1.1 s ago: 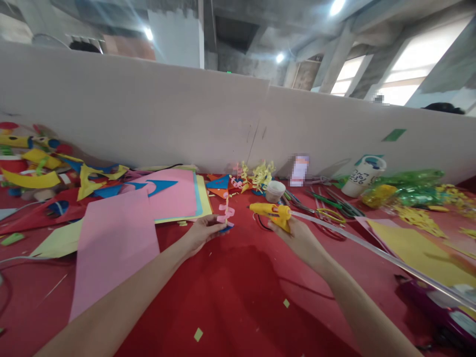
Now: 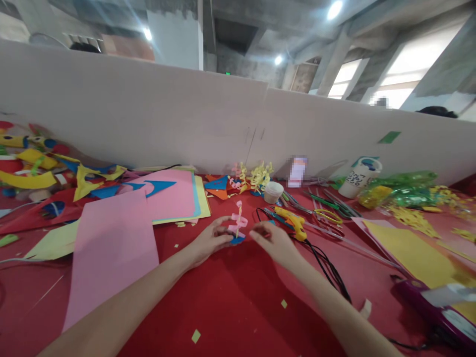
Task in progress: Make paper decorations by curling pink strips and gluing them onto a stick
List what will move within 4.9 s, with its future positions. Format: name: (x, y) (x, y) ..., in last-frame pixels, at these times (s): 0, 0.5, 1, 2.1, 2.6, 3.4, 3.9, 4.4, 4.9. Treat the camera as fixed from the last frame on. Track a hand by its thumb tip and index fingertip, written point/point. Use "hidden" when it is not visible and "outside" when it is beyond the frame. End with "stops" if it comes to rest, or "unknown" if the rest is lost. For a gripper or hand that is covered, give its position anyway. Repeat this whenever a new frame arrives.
pink curled paper decoration on a stick with blue base: (238, 224) (243, 236) (236, 238) (241, 239) (243, 239) (241, 236) (239, 236) (240, 236) (244, 232)
left hand: (237, 237)/(235, 220) (240, 245)/(240, 224) (251, 251)/(242, 225) (235, 232)/(239, 219) (238, 229)/(242, 221) (247, 244)/(240, 221) (241, 235)/(237, 221) (238, 234)/(239, 227) (232, 226)/(234, 225)
right hand: (256, 229)/(256, 231) (241, 242)/(241, 239) (240, 250)/(238, 247) (237, 249)/(236, 246) (240, 253)/(236, 248) (239, 249)/(239, 250) (239, 248)/(237, 248) (239, 247)/(237, 247) (243, 240)/(246, 241)

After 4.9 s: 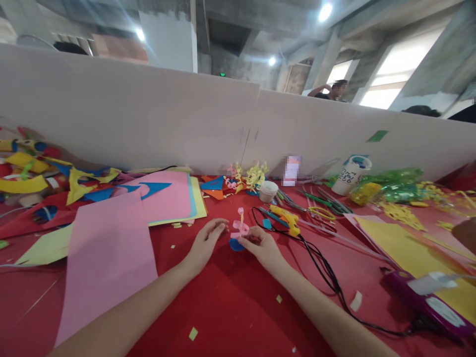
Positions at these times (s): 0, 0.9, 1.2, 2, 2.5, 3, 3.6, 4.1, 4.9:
pink curled paper decoration on a stick with blue base: (239, 231) (234, 236) (232, 235) (245, 180) (245, 181) (243, 180) (243, 180) (245, 181) (244, 184)
left hand: (227, 226)/(229, 225) (233, 236)/(230, 223) (232, 236)/(230, 225) (223, 230)/(224, 221) (225, 232)/(225, 222) stops
right hand: (239, 239)/(241, 240) (241, 238)/(241, 230) (241, 234)/(240, 232) (249, 184)/(250, 186) (254, 193)/(252, 195) (245, 200)/(243, 200) (245, 200)/(243, 195) (245, 199)/(245, 196) (246, 203)/(246, 203)

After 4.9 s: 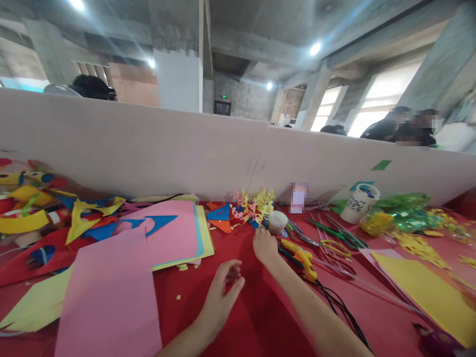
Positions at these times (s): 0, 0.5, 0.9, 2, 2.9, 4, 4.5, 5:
blue paper triangle: (220, 213) (220, 213) (220, 213) (220, 213) (220, 213) (217, 244) (212, 290) (204, 290)
left hand: (241, 279)/(242, 266) (242, 279)/(243, 268) (239, 271)/(236, 280) (206, 324)/(210, 292) (167, 343)/(177, 304) (188, 272)/(204, 270) (204, 284)/(219, 298) (191, 276)/(202, 275)
right hand: (257, 235)/(257, 234) (256, 235)/(256, 231) (254, 247)/(253, 239) (245, 295)/(255, 317) (221, 224)/(220, 217) (230, 245)/(234, 232) (232, 291)/(230, 281) (229, 299)/(226, 291)

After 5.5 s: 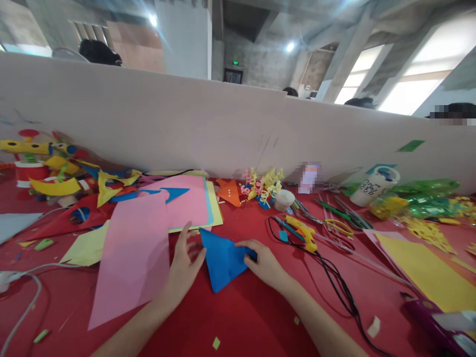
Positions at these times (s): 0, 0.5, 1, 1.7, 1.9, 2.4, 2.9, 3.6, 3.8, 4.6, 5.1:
blue paper triangle: (225, 260) (228, 258) (230, 261) (218, 266) (222, 274) stops
small white cup: (284, 200) (284, 200) (284, 198) (237, 251) (238, 251) (239, 249) stops
pink pen: hidden hidden hidden hidden hidden hidden hidden hidden hidden (307, 193) (276, 232)
left hand: (204, 246)/(195, 225) (231, 286)/(241, 274) (226, 276)/(232, 266) (225, 277)/(225, 257) (227, 277)/(224, 245) (244, 263)/(234, 221) (249, 251)/(249, 227) (247, 250)/(248, 228) (247, 250)/(248, 228) (248, 251)/(248, 228) (254, 255)/(249, 225)
right hand: (248, 258)/(234, 246) (273, 210)/(277, 196) (275, 209)/(290, 192) (236, 267)/(237, 235) (237, 267)/(238, 235) (239, 265)/(238, 234) (282, 236)/(277, 227) (312, 217)/(312, 220) (308, 210)/(305, 212) (305, 185)/(299, 192) (294, 224)/(285, 230)

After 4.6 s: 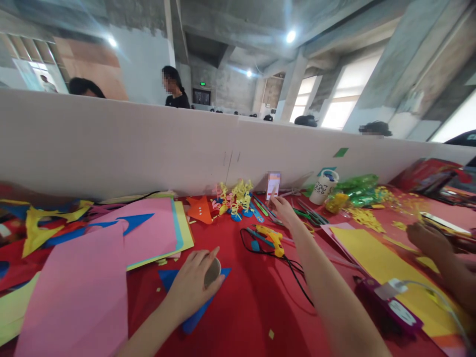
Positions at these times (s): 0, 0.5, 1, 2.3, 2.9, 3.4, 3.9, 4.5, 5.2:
small white cup: (212, 272) (207, 274) (206, 275) (206, 275) (206, 275) (210, 286) (209, 277) stops
pink pen: (272, 203) (244, 249) (255, 274) (281, 257) (279, 247) (244, 292) (216, 321) (206, 310) (203, 306)
translucent pink pen cap: hidden (229, 253) hidden hidden (290, 286) stops
left hand: (220, 275)/(219, 249) (223, 280)/(217, 247) (236, 293)/(232, 297) (246, 324)/(239, 351) (265, 300)/(258, 277) (221, 272)/(229, 262) (223, 280)/(232, 271) stops
right hand: (270, 197)/(266, 203) (258, 237)/(253, 245) (241, 267)/(247, 273) (268, 251)/(276, 258) (278, 238)/(285, 249) (231, 298)/(235, 297) (210, 330)/(213, 330) (209, 317)/(202, 316) (202, 315)/(198, 318)

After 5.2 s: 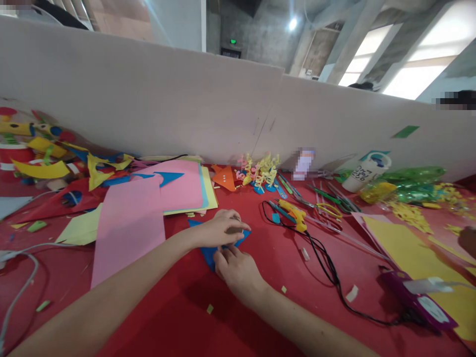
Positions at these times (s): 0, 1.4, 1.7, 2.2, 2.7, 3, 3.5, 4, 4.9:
pink pen: (222, 252) (260, 239) (256, 236) (253, 246) (247, 256) (264, 222) (239, 203) (222, 206) (213, 210)
left hand: (242, 236)/(251, 232) (243, 236)/(250, 231) (243, 236)/(251, 232) (243, 236)/(249, 232) (241, 236)/(246, 221) (242, 236)/(243, 225) (242, 236)/(242, 226) (241, 236)/(240, 225) (241, 235)/(240, 222)
right hand: (221, 258)/(218, 259) (256, 237)/(263, 244) (250, 234)/(256, 239) (248, 245)/(255, 252) (245, 257)/(253, 264) (266, 219)/(270, 224) (236, 192)/(239, 200) (211, 204)/(221, 210) (206, 214)/(213, 217)

